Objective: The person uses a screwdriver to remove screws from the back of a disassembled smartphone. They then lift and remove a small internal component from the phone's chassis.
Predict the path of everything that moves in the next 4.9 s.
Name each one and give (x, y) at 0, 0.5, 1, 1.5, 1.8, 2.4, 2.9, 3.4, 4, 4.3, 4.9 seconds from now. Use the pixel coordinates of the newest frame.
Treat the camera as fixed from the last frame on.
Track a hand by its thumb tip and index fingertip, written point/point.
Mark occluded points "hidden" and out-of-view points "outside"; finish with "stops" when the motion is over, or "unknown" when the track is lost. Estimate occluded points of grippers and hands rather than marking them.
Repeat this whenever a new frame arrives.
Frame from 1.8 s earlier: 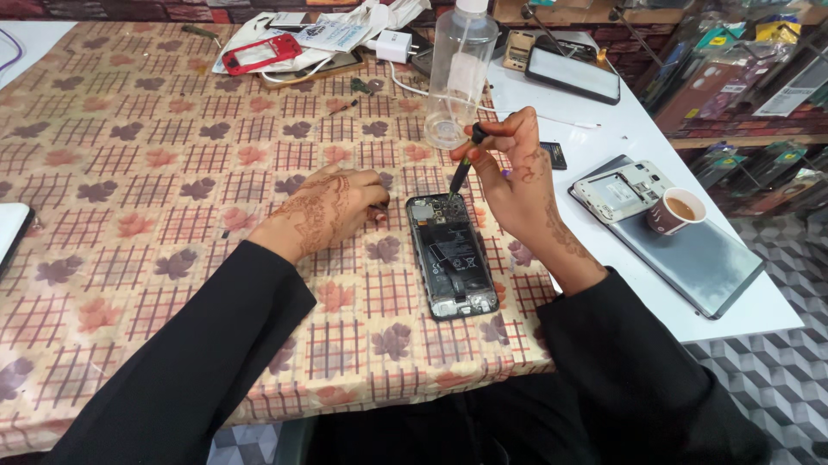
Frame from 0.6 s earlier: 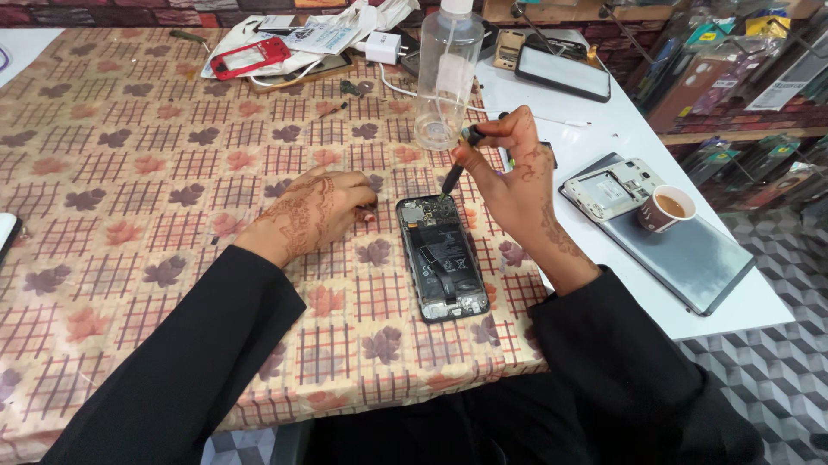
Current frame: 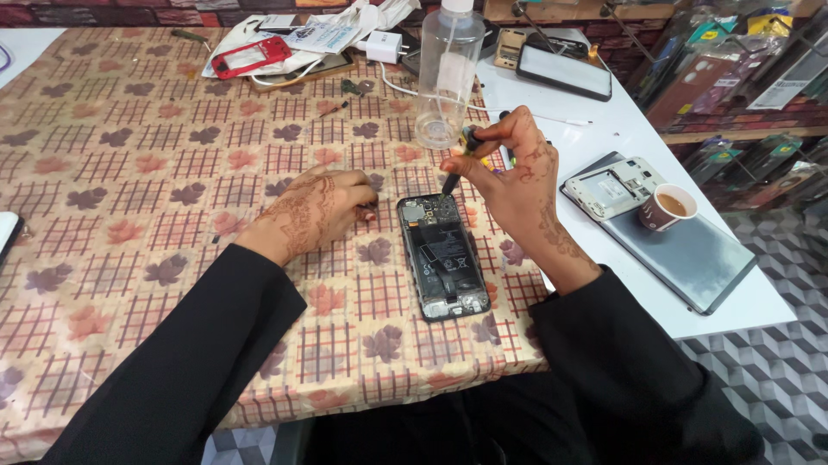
black and green precision screwdriver: (458, 167) (456, 160) (458, 164) (456, 166) (460, 165) (466, 163) (468, 163) (473, 160) (481, 158) (467, 165) (469, 168)
left hand: (354, 215)/(368, 201) (356, 213)/(368, 201) (356, 216)/(365, 204) (358, 214)/(369, 202) (386, 232)/(393, 194) (392, 246)/(404, 214) (389, 247)/(407, 227) (390, 243)/(399, 223) (389, 241)/(401, 228) (398, 258)/(396, 231) (402, 268)/(414, 224)
right hand: (445, 160)/(484, 139) (468, 140)/(485, 134) (455, 148)/(486, 135) (449, 155)/(479, 138) (447, 158)/(487, 135) (455, 145)/(502, 128) (457, 140)/(501, 126) (465, 133)/(504, 117) (484, 123)/(516, 111) (462, 143)/(495, 125) (473, 133)/(503, 127)

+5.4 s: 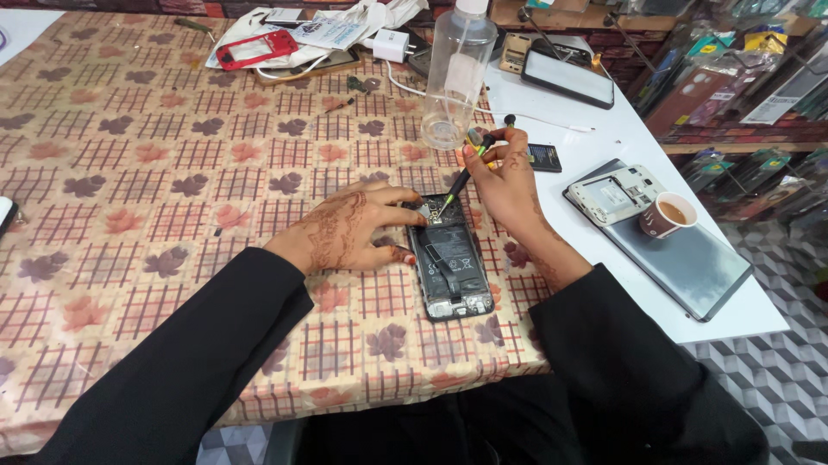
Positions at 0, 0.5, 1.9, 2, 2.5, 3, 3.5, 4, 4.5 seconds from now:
black and green precision screwdriver: (464, 176) (457, 176) (429, 169) (423, 169) (412, 173) (403, 182) (389, 198) (385, 201) (394, 173)
left hand: (407, 266)/(421, 224) (408, 264)/(422, 224) (410, 266)/(425, 222) (410, 262)/(419, 222) (384, 197)/(400, 144) (380, 198)/(397, 165) (391, 218)/(380, 190) (381, 214)/(376, 193) (380, 178)/(386, 161)
right hand: (466, 150)/(494, 134) (459, 160)/(483, 131) (425, 169)/(437, 148) (421, 173)/(427, 153) (413, 182)/(407, 160) (431, 194)/(414, 181) (441, 216)/(420, 204) (441, 212)/(421, 204) (425, 208)/(422, 182)

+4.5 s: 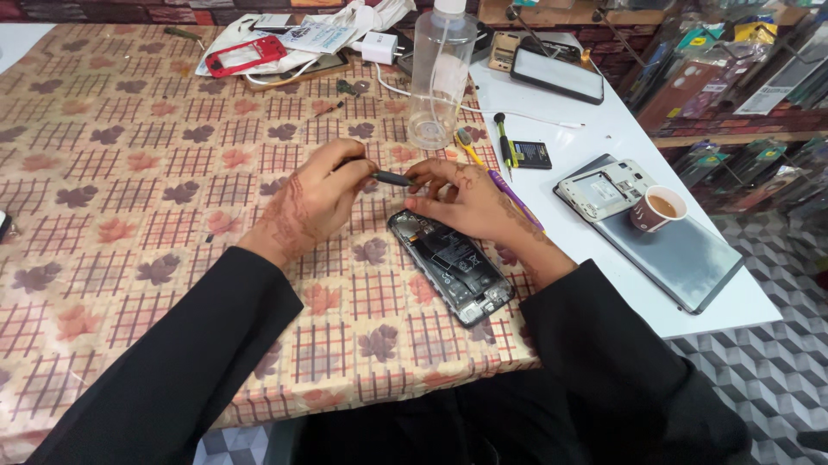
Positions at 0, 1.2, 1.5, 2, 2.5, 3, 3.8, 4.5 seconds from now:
opened black smartphone with exposed battery: (450, 264) (447, 261) (443, 260) (433, 223) (427, 205) (428, 206) (428, 209) (421, 212)
black and green precision screwdriver: (382, 174) (451, 159) (468, 164) (467, 165) (483, 151) (493, 165) (489, 168) (482, 171)
left hand: (367, 180)/(372, 163) (414, 266)/(397, 159) (409, 275)/(395, 159) (402, 251)/(395, 162) (404, 239)/(374, 157) (391, 211)/(387, 152) (387, 216)/(387, 165) (386, 225)/(380, 179)
right hand: (414, 208)/(410, 183) (436, 175)/(435, 172) (437, 165)/(429, 171) (445, 147)/(425, 161) (451, 157)/(450, 148) (445, 194)/(451, 158) (440, 199)/(448, 165) (433, 200)/(437, 168)

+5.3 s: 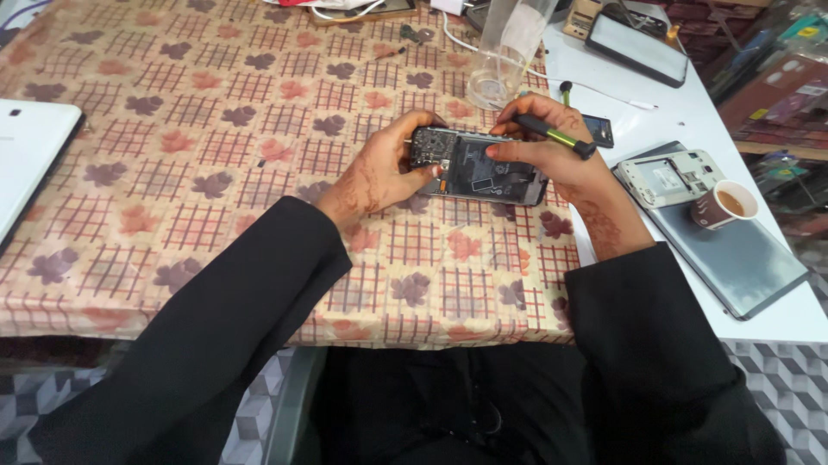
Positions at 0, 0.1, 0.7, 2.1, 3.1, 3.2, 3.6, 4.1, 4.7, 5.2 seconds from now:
opened black smartphone with exposed battery: (479, 167) (479, 167) (482, 170) (481, 168) (482, 170) (482, 170) (477, 171) (468, 184) (467, 196) (469, 195)
black and green precision screwdriver: (547, 132) (548, 132) (547, 134) (543, 132) (543, 132) (543, 132) (540, 133) (536, 140) (522, 147) (530, 123)
left hand: (439, 172)/(441, 128) (439, 173)/(439, 127) (434, 174)/(441, 133) (424, 172)/(442, 117) (433, 173)/(442, 111) (432, 173)/(441, 112) (430, 180)/(436, 112) (426, 184)/(435, 117) (419, 188)/(434, 122) (418, 187)/(428, 128)
right hand: (493, 152)/(503, 121) (494, 154)/(504, 124) (578, 81)/(545, 106) (578, 76)/(526, 127) (572, 79)/(525, 126) (571, 78)/(526, 127) (567, 80)/(522, 129) (556, 86)/(518, 135) (518, 103)/(510, 143) (500, 124)/(513, 117)

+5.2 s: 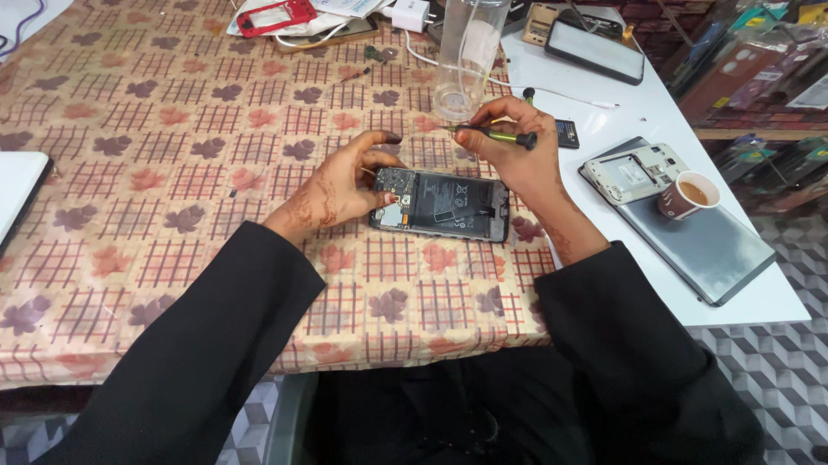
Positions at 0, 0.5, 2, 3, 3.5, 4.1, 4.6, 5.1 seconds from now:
black and green precision screwdriver: (490, 132) (457, 128) (416, 143) stops
left hand: (390, 202)/(395, 143) (392, 210)/(400, 150) (403, 244)/(408, 177) (407, 248)/(408, 175) stops
right hand: (461, 135)/(473, 127) (454, 136)/(490, 78) (415, 156)/(423, 95) (413, 157)/(431, 91) (419, 148)/(451, 80) (422, 153)/(431, 90) (418, 155)/(434, 94) (416, 163)/(432, 104)

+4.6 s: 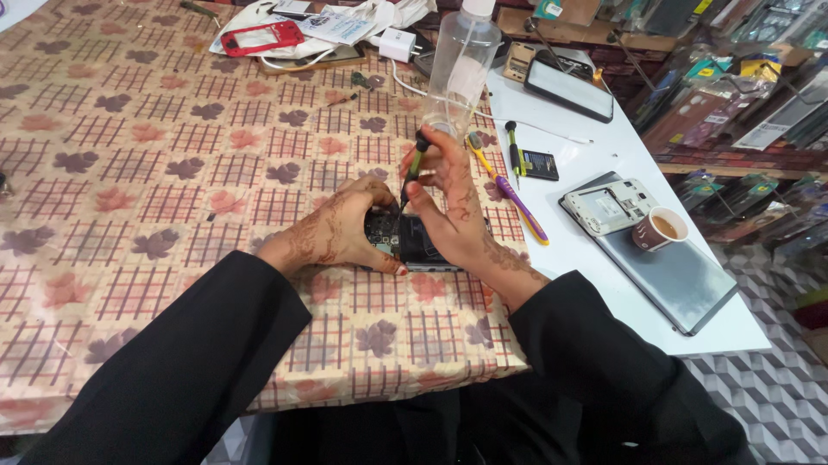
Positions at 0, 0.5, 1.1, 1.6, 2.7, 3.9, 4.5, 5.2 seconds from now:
black and green precision screwdriver: (411, 176) (413, 174) (417, 171) (418, 170) (441, 156) (424, 172) (425, 168) (416, 192)
left hand: (397, 274)/(390, 209) (397, 274)/(389, 207) (398, 263)/(388, 211) (384, 216)/(393, 210) (391, 231)/(397, 207) (341, 210)/(327, 164) (320, 185)/(322, 169) (329, 186)/(332, 154)
right hand: (408, 186)/(428, 129) (406, 194)/(425, 139) (414, 184)/(442, 124) (418, 185)/(438, 123) (436, 166)/(481, 111) (421, 181)/(436, 125) (422, 178)/(446, 120) (413, 202)/(440, 142)

